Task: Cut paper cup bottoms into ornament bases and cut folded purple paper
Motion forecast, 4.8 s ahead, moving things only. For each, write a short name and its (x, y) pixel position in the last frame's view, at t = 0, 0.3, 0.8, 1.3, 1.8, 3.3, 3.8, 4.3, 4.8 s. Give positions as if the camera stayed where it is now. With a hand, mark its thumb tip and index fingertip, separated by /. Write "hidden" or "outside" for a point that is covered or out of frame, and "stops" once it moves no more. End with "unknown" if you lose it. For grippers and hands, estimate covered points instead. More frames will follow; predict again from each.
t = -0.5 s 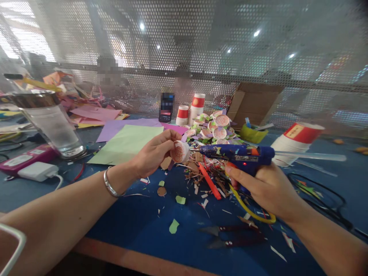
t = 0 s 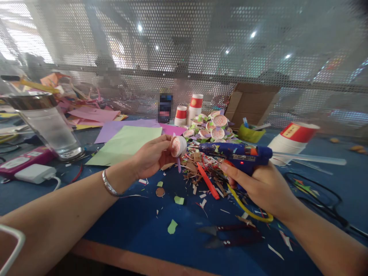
paper cup bottom ornament with purple tabs: (179, 146) (180, 148) (180, 148) (179, 148) (179, 145) (174, 145) (173, 145) (172, 147) (166, 141)
blue hot glue gun: (239, 156) (234, 158) (232, 159) (233, 159) (235, 159) (248, 147) (231, 155) stops
left hand: (177, 150)/(175, 148) (177, 150)/(176, 150) (177, 150)/(176, 150) (177, 150)/(176, 149) (177, 147)/(173, 146) (173, 145)/(170, 146) (171, 144)/(168, 144) (169, 146)/(169, 144) (164, 141)/(162, 139)
right hand: (221, 163)/(231, 180) (219, 166)/(227, 182) (219, 166)/(233, 186) (223, 165)/(237, 186) (222, 165)/(228, 177) (244, 154)/(254, 170) (234, 160)/(243, 166) (180, 199)/(175, 197) (164, 181)/(163, 180)

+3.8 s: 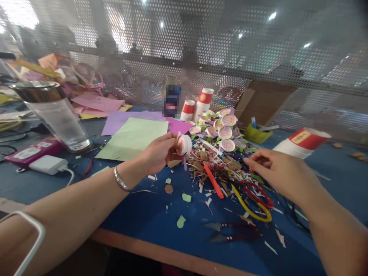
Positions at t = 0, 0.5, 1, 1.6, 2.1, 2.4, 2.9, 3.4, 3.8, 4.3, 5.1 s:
paper cup bottom ornament with purple tabs: (184, 145) (183, 146) (177, 140) (176, 140) (185, 152) (185, 153) (186, 152) (186, 148) (188, 147) stops
tiny green paper piece: (168, 181) (168, 181) (168, 181) (178, 178) hidden hidden hidden (198, 149) (199, 148) hidden hidden
left hand: (182, 144)/(180, 144) (179, 145)/(180, 143) (174, 139)/(173, 138) (173, 140)/(174, 138) (183, 149)/(183, 154) (186, 150)/(183, 156) (185, 149)/(183, 154) (182, 145)/(182, 146) (187, 144)/(183, 146) (188, 147)/(186, 146) (189, 147)/(183, 145)
right hand: (242, 163)/(250, 168) (188, 197)/(184, 194) (173, 178)/(171, 177) (180, 177)/(180, 180) (194, 163)/(191, 165) (195, 162)/(192, 165) (195, 162)/(192, 165) (198, 149)/(200, 153) (200, 147)/(202, 151) stops

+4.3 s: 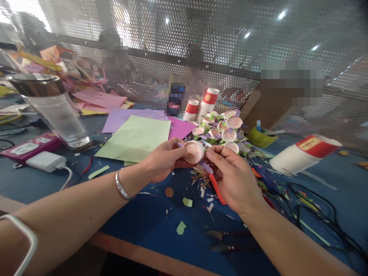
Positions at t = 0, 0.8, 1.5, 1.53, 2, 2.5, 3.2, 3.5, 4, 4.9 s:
paper cup bottom ornament with purple tabs: (194, 152) (193, 152) (176, 136) (176, 136) (180, 141) (184, 148) (191, 160) (190, 160) (185, 157) (185, 169)
tiny green paper piece: hidden hidden hidden hidden hidden hidden (194, 176) (193, 177) (181, 171) (176, 180)
leaf-shaped green paper piece: (181, 228) (181, 228) (181, 228) (181, 228) (180, 233) (204, 165) hidden hidden hidden hidden
left hand: (191, 150)/(189, 148) (193, 150)/(186, 147) (173, 135)/(170, 135) (173, 135)/(170, 135) (176, 138)/(173, 138) unknown
right hand: (206, 150)/(207, 154) (205, 150)/(205, 153) (179, 200)/(183, 203) (179, 208)/(184, 210) (182, 227)/(183, 231) (201, 162)/(203, 161) (201, 160)/(202, 158) (201, 157)/(203, 155) (203, 164)/(205, 164) (197, 180)/(193, 175)

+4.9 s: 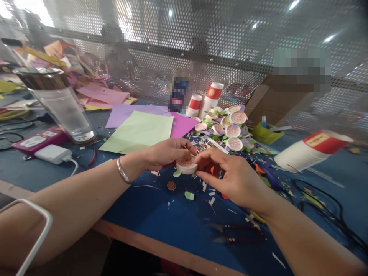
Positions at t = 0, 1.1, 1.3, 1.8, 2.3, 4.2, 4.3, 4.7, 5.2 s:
paper cup bottom ornament with purple tabs: (187, 163) (188, 155) (188, 156) (188, 155) (193, 162) (196, 143) stops
blue hot glue gun: (269, 175) (269, 175) (269, 175) (269, 175) (269, 175) (269, 175) (269, 175) (272, 174) (290, 164)
tiny green paper piece: (178, 173) (184, 169) (183, 169) (183, 167) (182, 169) hidden hidden hidden hidden
left hand: (195, 157)/(196, 156) (193, 146)/(193, 143) (193, 148)/(194, 144) (194, 147)/(194, 140) (201, 156)/(199, 136) (196, 142)/(187, 142) (197, 143)/(188, 142) (197, 144)/(190, 143) (194, 146)/(187, 137)
right hand: (199, 174)/(195, 168) (199, 159)/(201, 153) (199, 160)/(200, 152) (205, 152)/(209, 146) (199, 157)/(200, 148) (264, 162)/(267, 162) (263, 171)/(270, 170) (263, 173)/(266, 171) (278, 161)/(283, 162)

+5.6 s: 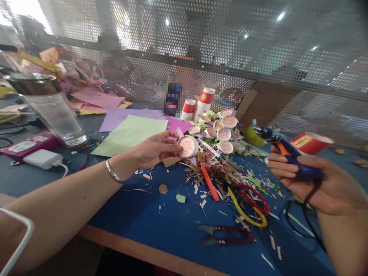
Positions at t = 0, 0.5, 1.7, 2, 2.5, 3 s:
paper cup bottom ornament with purple tabs: (187, 146) (190, 151) (190, 157) stops
blue hot glue gun: (282, 148) hidden hidden hidden (257, 162) (261, 163)
left hand: (183, 148)/(179, 139) (187, 153)/(185, 145) (187, 157)/(188, 141) stops
right hand: (285, 156)/(283, 156) (260, 172)/(246, 173) (236, 172)/(246, 186) (233, 174)/(238, 180) (231, 175)/(248, 196) (233, 173)/(252, 201)

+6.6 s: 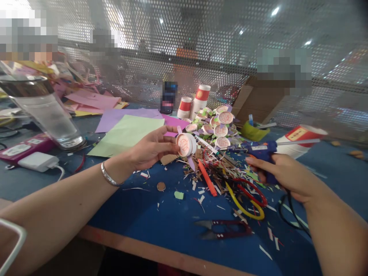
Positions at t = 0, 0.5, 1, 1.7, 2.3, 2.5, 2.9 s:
blue hot glue gun: (257, 153) (249, 161) (249, 165) (250, 171) stops
squarish green paper piece: (179, 195) (179, 195) (179, 195) (179, 197) (185, 198) (185, 198) (189, 198)
left hand: (180, 148)/(179, 134) (178, 147)/(178, 132) (177, 146)/(178, 132) (176, 141)/(176, 128) (175, 140)/(174, 128) (175, 142)/(175, 128) (177, 147)/(178, 134)
right hand: (245, 158)/(254, 171) (243, 161)/(256, 174) (216, 166)/(221, 168) (180, 196)/(178, 199) (187, 199)/(185, 196) (186, 198)/(183, 197) (188, 193)/(192, 198)

